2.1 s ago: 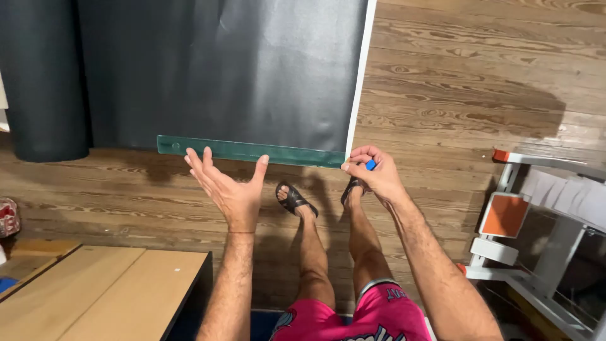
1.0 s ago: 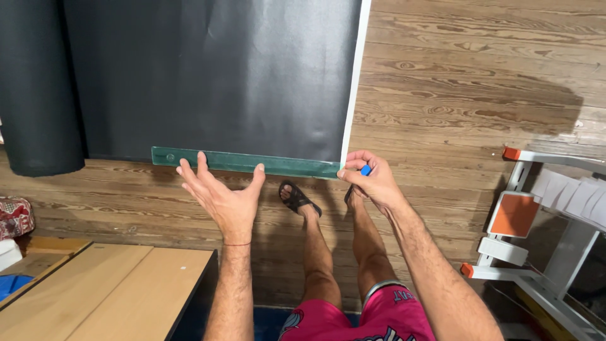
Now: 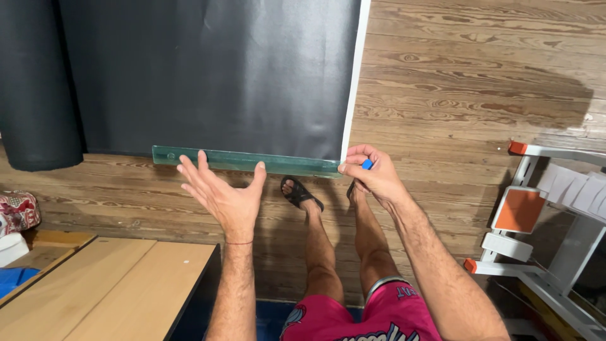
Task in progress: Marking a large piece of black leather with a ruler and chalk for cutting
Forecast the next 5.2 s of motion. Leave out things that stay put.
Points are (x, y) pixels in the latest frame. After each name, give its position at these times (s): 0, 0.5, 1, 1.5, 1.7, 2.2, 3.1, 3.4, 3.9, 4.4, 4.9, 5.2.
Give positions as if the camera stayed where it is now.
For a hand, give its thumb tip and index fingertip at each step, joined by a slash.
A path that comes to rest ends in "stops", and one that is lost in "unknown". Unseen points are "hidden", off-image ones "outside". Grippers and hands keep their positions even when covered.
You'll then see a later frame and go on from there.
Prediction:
green transparent ruler: (247, 162) (247, 160) (248, 159) (255, 161) (260, 160) (264, 157) (239, 164) (240, 162) (232, 160) (238, 156) (252, 153) (252, 155)
blue tailor's chalk: (367, 164) (368, 163) (368, 161) (376, 158) (381, 155) (385, 153) (267, 111) (218, 93) (178, 124) (187, 120) stops
left hand: (261, 168)/(200, 152) (259, 164)/(199, 150) (259, 162)/(199, 148) (246, 156)/(194, 155) (232, 156)/(197, 156) (230, 159)/(197, 153) (233, 157)/(202, 152) (234, 154)/(204, 149) (224, 156)/(209, 150) (225, 155)/(219, 148) (242, 150)/(224, 147) (242, 151)/(223, 146)
right hand: (341, 170)/(346, 155) (342, 167)/(347, 153) (342, 167)/(348, 153) (350, 166)/(354, 153) (357, 163)/(361, 151) (363, 157)/(370, 150) (374, 108)/(360, 91) (213, 102)/(212, 72) (167, 124)/(178, 116) stops

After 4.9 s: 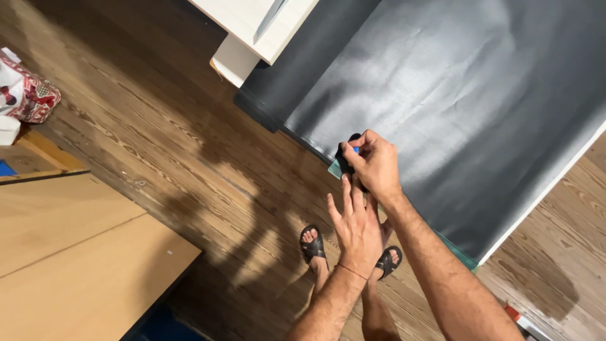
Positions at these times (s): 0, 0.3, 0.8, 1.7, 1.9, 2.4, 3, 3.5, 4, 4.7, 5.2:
green transparent ruler: (402, 214) (403, 216) (405, 212) (419, 205) (426, 204) (413, 194) (499, 118) (509, 70) (486, 103) (486, 122) (491, 123)
blue tailor's chalk: (355, 150) (355, 150) (356, 144) (582, 226) (593, 168) (538, 121) (574, 67) (528, 75) (501, 95) (494, 105) (502, 102)
left hand: (394, 206)/(372, 192) (394, 207)/(374, 191) (399, 205)/(370, 186) (416, 190)/(389, 170) (436, 210)/(404, 196) (479, 204)/(436, 207) (570, 89)/(545, 86) (479, 211)/(460, 227) (596, 125)/(567, 152) (578, 81)/(532, 148) (576, 85)/(535, 147)
right hand: (344, 145)/(350, 147) (342, 145)/(349, 146) (357, 138)/(362, 137) (569, 226)/(566, 226) (585, 172)/(572, 170) (541, 127)/(519, 126) (587, 73)/(560, 77) (533, 81)/(520, 83) (509, 101)/(500, 103) (501, 111)/(491, 111) (509, 106)/(498, 106)

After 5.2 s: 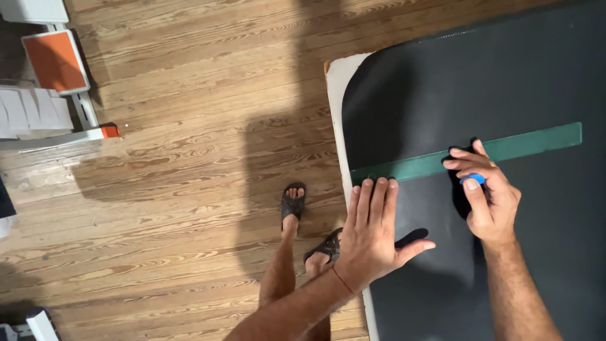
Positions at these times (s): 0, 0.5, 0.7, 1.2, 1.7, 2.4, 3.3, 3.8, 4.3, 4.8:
blue tailor's chalk: (474, 179) (473, 179) (472, 179) (472, 179) (473, 181) (484, 176) (582, 121) stops
left hand: (435, 244)/(392, 184) (429, 236)/(390, 185) (428, 235)/(390, 185) (431, 236)/(393, 184) (444, 243)/(408, 179) (439, 239)/(406, 181) (449, 234)/(410, 176) (445, 233)/(408, 176) stops
right hand: (470, 180)/(459, 179) (471, 180)/(461, 180) (472, 180)/(460, 179) (469, 180)/(456, 180) (471, 182)/(456, 176) (479, 174)/(471, 169) (581, 120)/(572, 120) (579, 115)/(572, 115) (579, 115)/(573, 115) (580, 120)/(572, 120)

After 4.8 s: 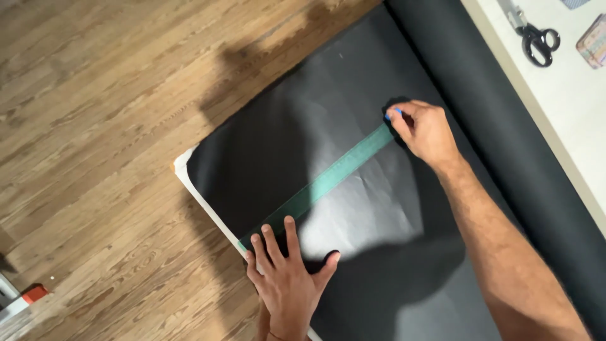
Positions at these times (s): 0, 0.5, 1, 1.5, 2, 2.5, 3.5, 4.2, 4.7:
green transparent ruler: (318, 188) (318, 186) (321, 184) (354, 214) (358, 219) (359, 220) (360, 227) (355, 229) (353, 229)
blue tailor's chalk: (394, 113) (391, 110) (414, 123) (420, 184) (426, 188) (428, 189) (446, 158) (428, 157) (426, 155)
left hand: (339, 252)/(287, 219) (339, 253)/(286, 220) (339, 253)/(288, 220) (363, 288)/(317, 256) (366, 295)/(322, 264) (366, 294)/(323, 263) (375, 295)/(329, 260) (371, 297)/(326, 261) (371, 298)/(325, 261)
right hand: (391, 113)/(389, 114) (387, 110)/(386, 112) (418, 118)/(411, 123) (426, 185)/(418, 178) (430, 191)/(425, 184) (432, 191)/(427, 183) (458, 154)/(447, 154) (422, 158)/(419, 155) (420, 156)/(416, 152)

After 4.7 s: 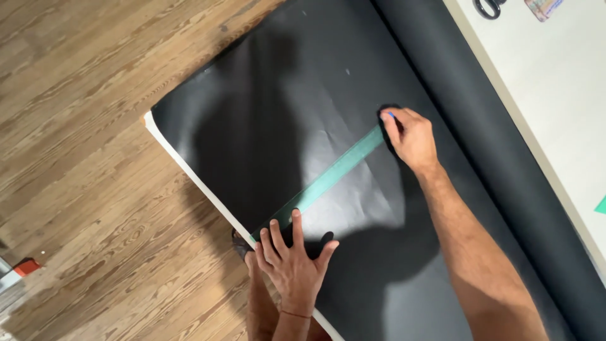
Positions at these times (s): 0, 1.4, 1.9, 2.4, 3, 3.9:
green transparent ruler: (321, 183) (322, 182) (339, 185) (360, 217) stops
blue tailor's chalk: (390, 115) (387, 146) (391, 161) (410, 193) (411, 192) (423, 185)
left hand: (337, 244)/(295, 213) (337, 238)/(296, 212) (353, 255)/(305, 223) (375, 286)/(330, 258) (378, 285)/(333, 257) (381, 283)/(335, 254)
right hand: (384, 115)/(382, 113) (387, 147)/(380, 144) (387, 160)/(384, 159) (410, 193)/(406, 189) (412, 193)/(407, 189) (420, 180)/(416, 180)

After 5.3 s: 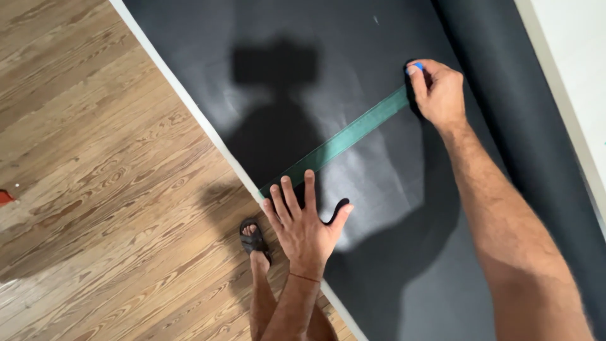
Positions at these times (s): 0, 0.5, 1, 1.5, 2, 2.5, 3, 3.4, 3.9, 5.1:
green transparent ruler: (341, 141) (341, 144) (345, 148) (374, 176) (376, 177) (376, 179) (372, 184) (369, 186) (368, 188) (382, 194)
blue tailor's chalk: (417, 66) (418, 72) (406, 121) (425, 159) (429, 161) (460, 121) (446, 116) (447, 121) (445, 116) (431, 176)
left hand: (351, 202)/(308, 174) (350, 204)/(308, 174) (354, 212)/(314, 177) (381, 254)/(339, 213) (379, 254)/(338, 213) (383, 252)/(339, 210) (380, 248)/(341, 211) (381, 246)/(341, 212) (380, 247)/(339, 214) (398, 266)/(349, 230)
right hand: (413, 67)/(409, 67) (411, 73)/(408, 68) (402, 121)/(401, 119) (423, 160)/(418, 156) (429, 164)/(424, 156) (458, 121)/(456, 115) (442, 116)/(438, 114) (445, 122)/(439, 118) (441, 117)/(436, 114) (428, 177)/(425, 175)

